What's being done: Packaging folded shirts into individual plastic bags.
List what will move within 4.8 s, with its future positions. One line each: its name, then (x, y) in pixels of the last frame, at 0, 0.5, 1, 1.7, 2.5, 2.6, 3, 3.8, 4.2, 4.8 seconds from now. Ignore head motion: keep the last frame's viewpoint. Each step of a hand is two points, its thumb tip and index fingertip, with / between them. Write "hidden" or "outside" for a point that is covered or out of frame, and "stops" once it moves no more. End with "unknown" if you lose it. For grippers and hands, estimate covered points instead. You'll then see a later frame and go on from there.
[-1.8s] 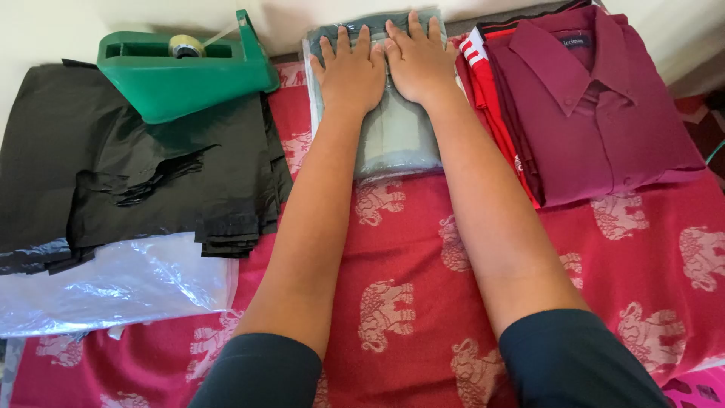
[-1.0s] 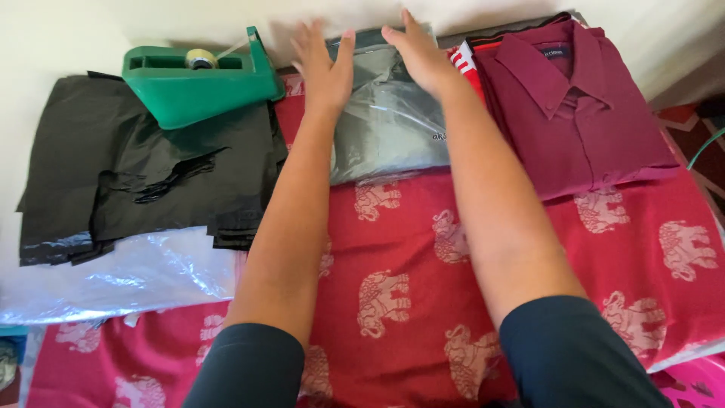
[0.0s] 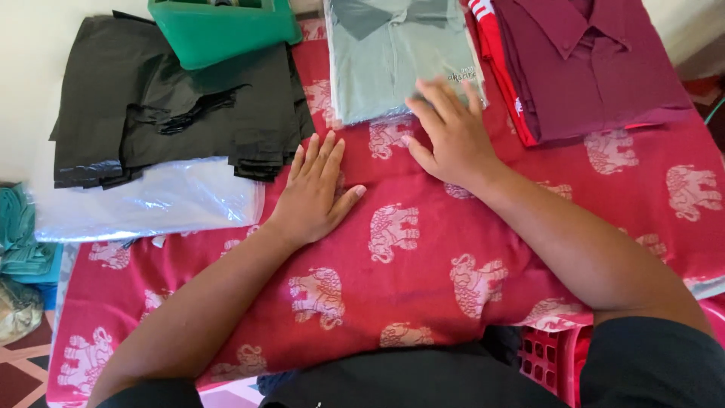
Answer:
right hand: (405, 138)/(408, 99) (401, 143)/(402, 133) (405, 144)/(383, 103) (408, 144)/(382, 114) (406, 146)/(381, 116) (405, 146)/(381, 116) (406, 145)/(380, 116) (406, 145)/(380, 117) (406, 144)/(378, 119) (401, 144)/(372, 115)

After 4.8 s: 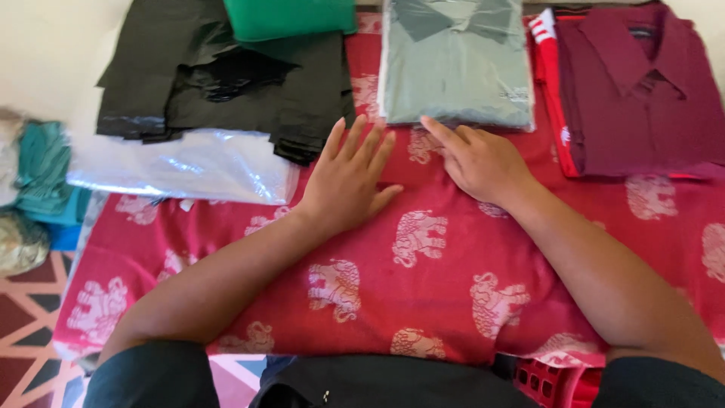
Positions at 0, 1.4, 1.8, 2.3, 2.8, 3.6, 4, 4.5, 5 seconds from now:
clear plastic bag: (185, 165) (185, 165) (185, 165) (148, 165) (149, 164) (156, 163) (204, 177) (206, 181) (214, 198)
left hand: (402, 188)/(392, 133) (245, 171)/(245, 147) (254, 173)/(264, 143) (255, 161)/(260, 145) (254, 152)/(254, 147) (252, 150)/(250, 145) (242, 160)/(239, 153) (246, 186)/(248, 179) (244, 158)/(244, 136)

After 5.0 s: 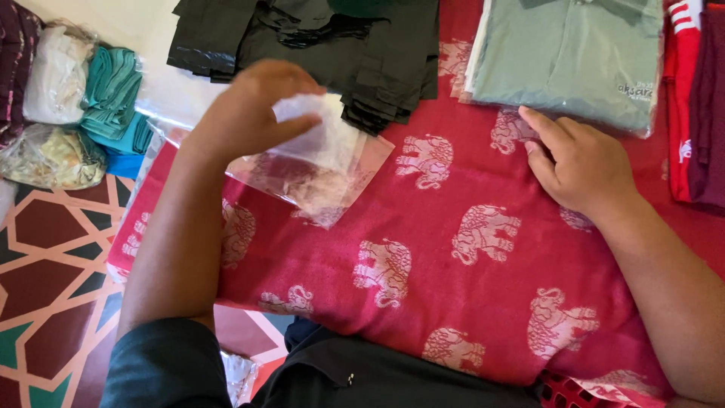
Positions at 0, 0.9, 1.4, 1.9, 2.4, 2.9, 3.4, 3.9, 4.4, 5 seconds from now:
clear plastic bag: (278, 156) (282, 139) (287, 155) (292, 158) (326, 167) (454, 225) (463, 226) (456, 217) (459, 222) (449, 247)
left hand: (315, 119)/(318, 95) (313, 106)/(313, 94) (289, 132)/(297, 119) (278, 77)/(280, 102) (286, 77)/(289, 106) (321, 99)/(306, 90) (415, 187)/(413, 132) (354, 107)/(332, 132) (299, 85)/(310, 33) (479, 231)/(488, 196)
right hand: (537, 145)/(530, 106) (537, 137)/(531, 118) (349, 188)/(342, 186) (361, 202)/(375, 209) (422, 236)/(419, 237) (615, 194)/(602, 186) (573, 229)/(554, 157) (568, 199)/(576, 125) (568, 205)/(574, 129) (529, 225)/(513, 179)

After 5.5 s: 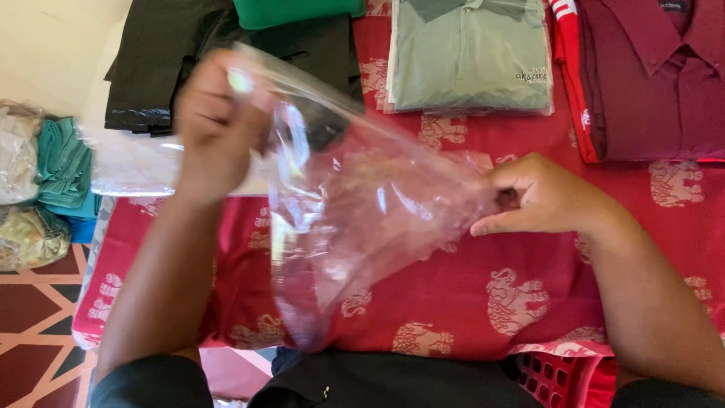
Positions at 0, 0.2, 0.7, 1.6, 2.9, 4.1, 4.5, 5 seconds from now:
clear plastic bag: (351, 204) (310, 196) (396, 163) (379, 133) (415, 123) (389, 174) (380, 181) (369, 185)
left hand: (268, 99)/(259, 77) (197, 73)/(191, 60) (219, 117)/(221, 109) (250, 140)/(234, 53) (272, 120)/(258, 79) (321, 181)/(314, 118) (277, 146)/(264, 93) (241, 136)/(223, 133)
right hand: (483, 227)/(488, 216) (471, 233)/(479, 228) (588, 149)/(572, 141) (499, 156)/(484, 145) (568, 135)/(552, 131) (471, 205)/(464, 138) (502, 159)/(500, 127) (550, 115)/(580, 73)

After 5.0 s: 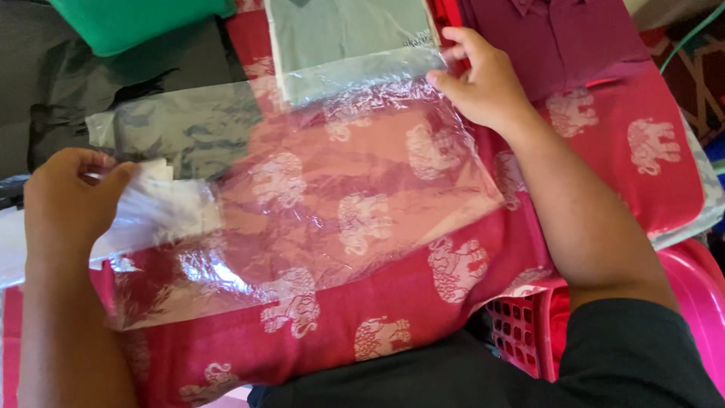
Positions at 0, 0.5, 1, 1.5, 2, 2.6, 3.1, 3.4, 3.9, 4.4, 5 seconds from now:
clear plastic bag: (294, 187) (270, 166) (271, 163) (274, 165) (277, 167) (276, 168) (267, 165) (280, 167) (283, 157) stops
folded maroon collared shirt: (555, 32) (555, 32) (555, 32) (555, 32) (555, 32) (555, 32) (555, 32) (555, 32) (555, 32) (558, 21) (560, 115)
left hand: (125, 172)/(103, 174) (78, 146)/(64, 153) (77, 145)/(62, 151) (89, 149)/(76, 154) (93, 152)/(79, 155) (95, 154)/(79, 155) (41, 143)/(22, 132) (105, 153)/(45, 136) (164, 157)/(93, 138) (173, 157)/(93, 136) (169, 165)/(89, 137)
right hand: (434, 77)/(450, 30) (440, 62)/(435, 77) (432, 117)/(430, 123) (433, 96)/(429, 101) (430, 111)/(428, 100) (444, 63)/(419, 94) (434, 92)/(433, 97) (428, 98)/(436, 102) (567, 98)/(541, 51) (580, 71)/(568, 28) (585, 185)/(566, 139)

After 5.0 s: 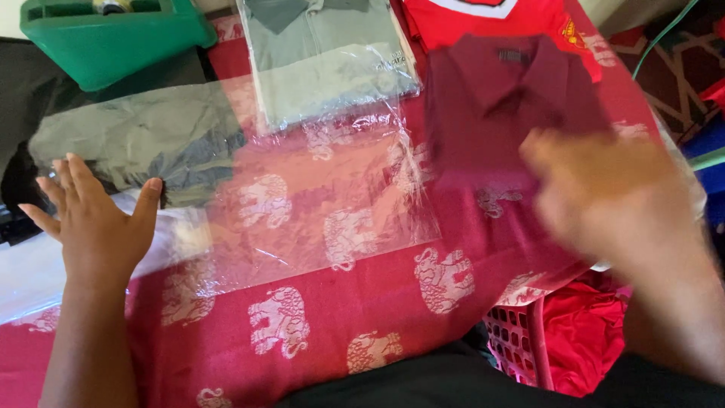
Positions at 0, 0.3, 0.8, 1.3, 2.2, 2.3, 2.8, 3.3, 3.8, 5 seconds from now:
clear plastic bag: (240, 178) (240, 178) (240, 178) (240, 178) (243, 179) (238, 180) (216, 174) (226, 172) (220, 177) (199, 196)
folded maroon collared shirt: (515, 119) (491, 175) (491, 169) (491, 152) (481, 139) (476, 122) (424, 113) (438, 105) (457, 145) (341, 162)
left hand: (152, 186)/(69, 162) (174, 172)/(140, 134) (436, 246)/(464, 219) (482, 182)/(486, 164) (236, 187)/(163, 157) (227, 188)/(157, 155) (344, 169)/(334, 176) (384, 171)/(376, 171) (359, 166)/(357, 174) (350, 160)/(351, 122)
right hand: (560, 181)/(539, 138) (487, 226)/(489, 189) (513, 103)/(533, 80) (512, 145)/(539, 113) (539, 163)/(553, 130) (540, 157)/(557, 109) (469, 128)/(466, 83) (480, 127)/(479, 88) (522, 166)/(519, 127) (377, 191)/(378, 133)

